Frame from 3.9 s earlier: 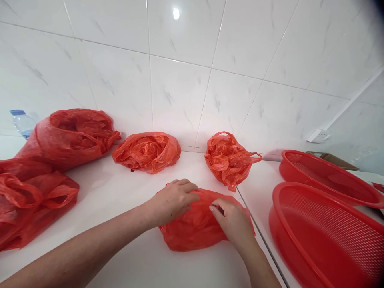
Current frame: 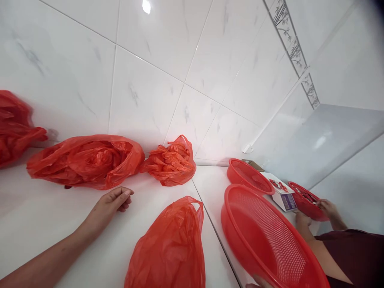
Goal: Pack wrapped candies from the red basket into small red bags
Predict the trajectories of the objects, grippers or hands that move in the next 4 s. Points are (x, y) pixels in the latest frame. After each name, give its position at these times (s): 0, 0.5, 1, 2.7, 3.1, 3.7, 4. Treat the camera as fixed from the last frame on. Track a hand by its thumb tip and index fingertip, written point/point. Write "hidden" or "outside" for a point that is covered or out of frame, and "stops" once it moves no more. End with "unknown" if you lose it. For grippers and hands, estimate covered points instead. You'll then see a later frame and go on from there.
small red plastic bag: (170, 248) (170, 248) (170, 248) (170, 248) (170, 248) (163, 247) (177, 239)
red mesh basket: hidden hidden (274, 234) (274, 247) stops
left hand: (131, 192)/(131, 198) (131, 192)/(131, 198) (131, 192)/(131, 197) (135, 194)/(135, 199) (154, 237)/(159, 202) (136, 201)/(138, 200) (146, 219)/(148, 197)

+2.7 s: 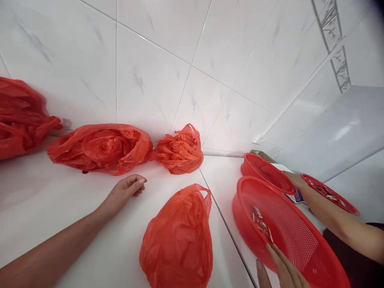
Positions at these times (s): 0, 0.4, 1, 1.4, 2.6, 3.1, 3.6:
small red plastic bag: (178, 238) (178, 238) (173, 228) (187, 222) (181, 223) (180, 222) (178, 223)
handful of red wrapped candies: (262, 226) (262, 226) (262, 226) (262, 226) (257, 220) (237, 214) (213, 206)
left hand: (146, 180)/(146, 184) (165, 219)/(169, 188) (147, 186)/(148, 185) (157, 202)/(158, 183) (155, 195)/(155, 187) stops

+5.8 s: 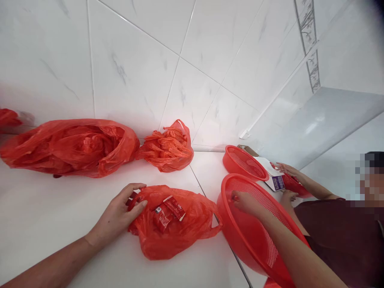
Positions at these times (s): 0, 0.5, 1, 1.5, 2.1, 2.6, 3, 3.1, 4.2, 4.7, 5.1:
small red plastic bag: (172, 224) (173, 223) (175, 223) (169, 224) (176, 221) (165, 192) (145, 221) (140, 215) (160, 206) (157, 213) (155, 218)
red and white wrapped candy: hidden hidden (223, 186) (178, 224) (178, 224) hidden hidden hidden hidden hidden hidden
left hand: (147, 199)/(146, 188) (145, 200)/(145, 189) (145, 201)/(146, 190) (144, 202)/(145, 188) (148, 208)/(148, 189) (117, 131)/(114, 114) (71, 160)/(78, 129) (60, 193)/(66, 156) (145, 191)/(148, 186) (140, 201)/(152, 179) (146, 195)/(147, 192)

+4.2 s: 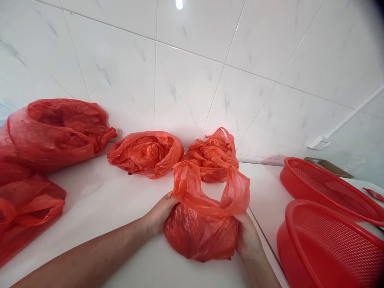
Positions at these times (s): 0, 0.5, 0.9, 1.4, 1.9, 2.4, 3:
small red plastic bag: (204, 220) (202, 228) (201, 234) (201, 239) (191, 247) (196, 261) (191, 262)
left hand: (190, 199)/(192, 194) (187, 211)/(197, 189) (191, 205)/(192, 201) (188, 206)/(187, 207) (196, 212)/(197, 216) (210, 241)/(215, 219) (197, 208)/(201, 212)
right hand: (231, 210)/(226, 205) (221, 223)/(222, 218) (245, 255)/(231, 193) (235, 213)/(231, 213) (201, 230)/(198, 202) (199, 221)/(205, 237) (197, 225)/(201, 215)

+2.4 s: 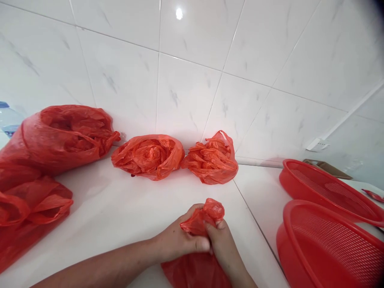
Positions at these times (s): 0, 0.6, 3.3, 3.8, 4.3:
small red plastic bag: (197, 256) (193, 258) outside outside outside
left hand: (210, 236)/(215, 217) (197, 207)/(202, 211) outside (5, 191)/outside (162, 164)/(165, 147)
right hand: (200, 219)/(205, 235) (198, 223)/(201, 214) unknown

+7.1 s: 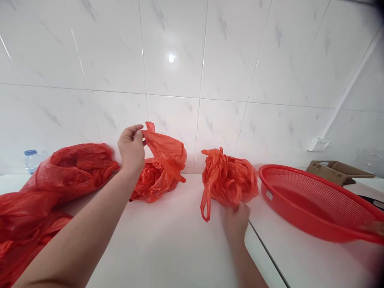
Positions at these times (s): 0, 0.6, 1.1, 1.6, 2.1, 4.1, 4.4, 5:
bundle of crumpled red plastic bags: (230, 180) (221, 172) stops
small red plastic bag: (167, 152) (177, 229) (224, 248) (214, 270) (197, 236) hidden (200, 266) (204, 259)
left hand: (141, 132)/(143, 127) (174, 207)/(181, 200) (185, 265)/(194, 227) (189, 258)/(192, 265) (171, 236)/(181, 222) unknown
right hand: (229, 200)/(234, 192) (218, 213)/(212, 220) (266, 218)/(250, 218) (243, 237)/(244, 229) (200, 263)/(194, 233) unknown

